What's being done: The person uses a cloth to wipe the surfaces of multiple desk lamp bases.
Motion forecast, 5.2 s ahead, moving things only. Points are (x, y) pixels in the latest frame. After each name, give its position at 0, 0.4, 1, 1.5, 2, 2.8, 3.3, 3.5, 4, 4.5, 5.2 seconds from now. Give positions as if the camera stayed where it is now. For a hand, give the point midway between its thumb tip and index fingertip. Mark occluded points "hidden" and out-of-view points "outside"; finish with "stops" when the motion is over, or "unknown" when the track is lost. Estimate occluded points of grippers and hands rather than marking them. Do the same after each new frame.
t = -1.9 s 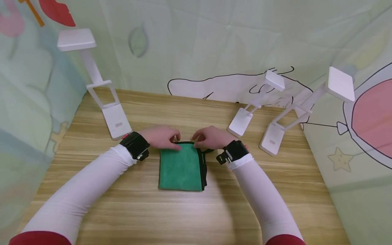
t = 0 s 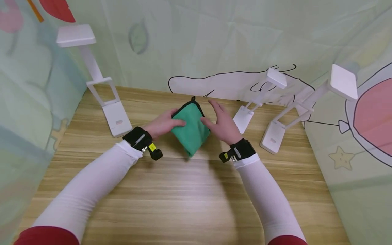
green cloth with black trim: (191, 127) (187, 113) (187, 112) (191, 107) (191, 107) (195, 106) (202, 104) (203, 103) (204, 106) (178, 121) (174, 133)
white folding desk lamp: (99, 81) (99, 81) (99, 81) (99, 81) (99, 81) (106, 82) (137, 85) (152, 87) (176, 93) stops
left hand: (191, 119) (189, 111) (173, 105) (109, 103) (101, 93) (115, 95) (142, 97) (154, 99) (177, 104) stops
right hand: (208, 109) (194, 122) (201, 114) (204, 108) (205, 107) (209, 106) (215, 105) (217, 105) (218, 107) (189, 130) (174, 143)

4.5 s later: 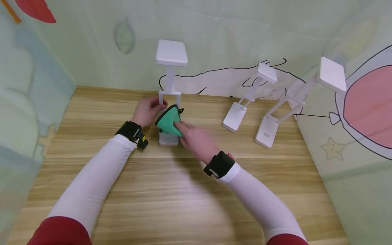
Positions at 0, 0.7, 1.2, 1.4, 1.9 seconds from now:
green cloth with black trim: (170, 121) (167, 134) (166, 127) (168, 128) (165, 138)
right hand: (182, 130) (168, 143) (168, 132) (171, 133) (168, 144)

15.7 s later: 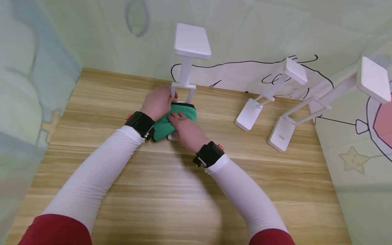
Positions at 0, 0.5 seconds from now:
right hand: (176, 124) (187, 122)

